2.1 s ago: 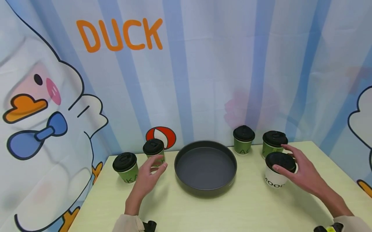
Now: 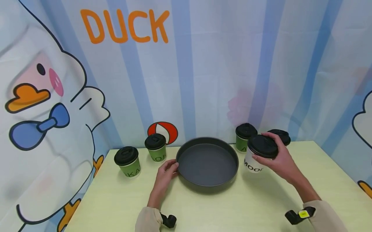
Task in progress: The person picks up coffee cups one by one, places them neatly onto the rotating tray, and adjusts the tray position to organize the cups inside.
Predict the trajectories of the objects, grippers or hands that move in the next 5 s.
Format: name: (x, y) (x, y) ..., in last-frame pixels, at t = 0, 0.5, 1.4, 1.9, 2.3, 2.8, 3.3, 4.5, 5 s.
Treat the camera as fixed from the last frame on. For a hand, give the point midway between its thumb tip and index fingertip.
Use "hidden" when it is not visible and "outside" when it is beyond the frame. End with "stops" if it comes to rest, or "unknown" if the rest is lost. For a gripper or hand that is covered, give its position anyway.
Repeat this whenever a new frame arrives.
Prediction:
white coffee cup with black lid: (259, 153) (225, 154) (200, 167) (198, 168) (198, 168) (198, 168) (197, 168) (195, 167) (193, 167)
right hand: (252, 142) (219, 143) (195, 157) (193, 160) (226, 144) (231, 158) (230, 159) (230, 158) (230, 161)

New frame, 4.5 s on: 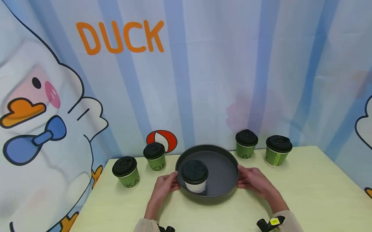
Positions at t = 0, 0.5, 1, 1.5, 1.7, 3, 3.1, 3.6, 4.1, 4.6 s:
white coffee cup with black lid: (195, 176) (193, 176) (192, 175) (189, 173) (187, 171) (184, 166) (184, 166) (184, 164) stops
right hand: (231, 166) (231, 169) (231, 168) (232, 167) (232, 171) (232, 166) (232, 166) (232, 166) (232, 167) (263, 139)

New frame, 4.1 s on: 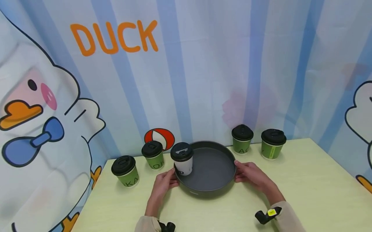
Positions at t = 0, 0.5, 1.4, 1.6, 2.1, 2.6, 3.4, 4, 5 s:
green coffee cup with black lid: (272, 144) (272, 144) (272, 144) (270, 145) (270, 138) (254, 137) (212, 158) (197, 172) (195, 173)
right hand: (229, 162) (258, 133) (262, 137) (262, 138) (262, 133) (247, 133) (205, 151) (190, 165) (188, 167)

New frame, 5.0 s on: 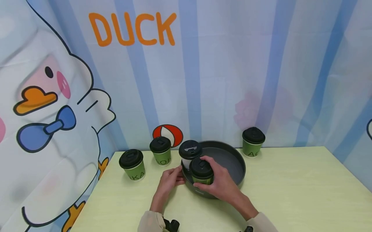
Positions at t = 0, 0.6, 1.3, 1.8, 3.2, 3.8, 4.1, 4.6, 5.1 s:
white coffee cup with black lid: (189, 155) (189, 155) (190, 152) (192, 147) (201, 145) (203, 145) stops
green coffee cup with black lid: (202, 173) (202, 172) (200, 171) (196, 169) (190, 161) (190, 159) stops
right hand: (195, 167) (230, 148) (236, 163) (237, 164) (237, 166) (237, 162) (237, 164) (237, 163) (255, 142)

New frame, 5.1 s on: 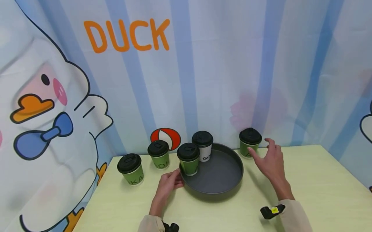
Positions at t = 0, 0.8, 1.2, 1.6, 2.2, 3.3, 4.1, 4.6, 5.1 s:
green coffee cup with black lid: (249, 142) (249, 142) (250, 143) (251, 145) (253, 143) (211, 167) (201, 174) stops
right hand: (251, 143) (247, 136) (244, 138) (246, 141) (247, 138) (207, 159) (197, 169) (196, 168) (218, 149)

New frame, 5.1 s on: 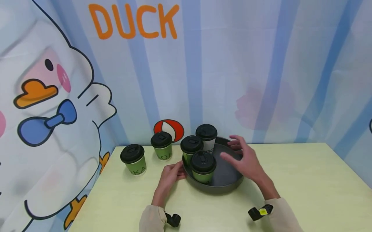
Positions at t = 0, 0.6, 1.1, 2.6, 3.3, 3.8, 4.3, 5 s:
white coffee cup with black lid: (207, 139) (207, 139) (212, 139) (225, 142) (227, 143) stops
green coffee cup with black lid: (191, 150) (191, 150) (193, 144) (204, 140) (205, 140) stops
green coffee cup with black lid: (203, 167) (203, 167) (198, 165) (191, 154) (191, 153) stops
left hand: (184, 160) (184, 160) (183, 160) (183, 160) (183, 160) (183, 160) (182, 160) (143, 140)
right hand: (222, 143) (237, 156) (237, 158) (238, 163) (238, 160) stops

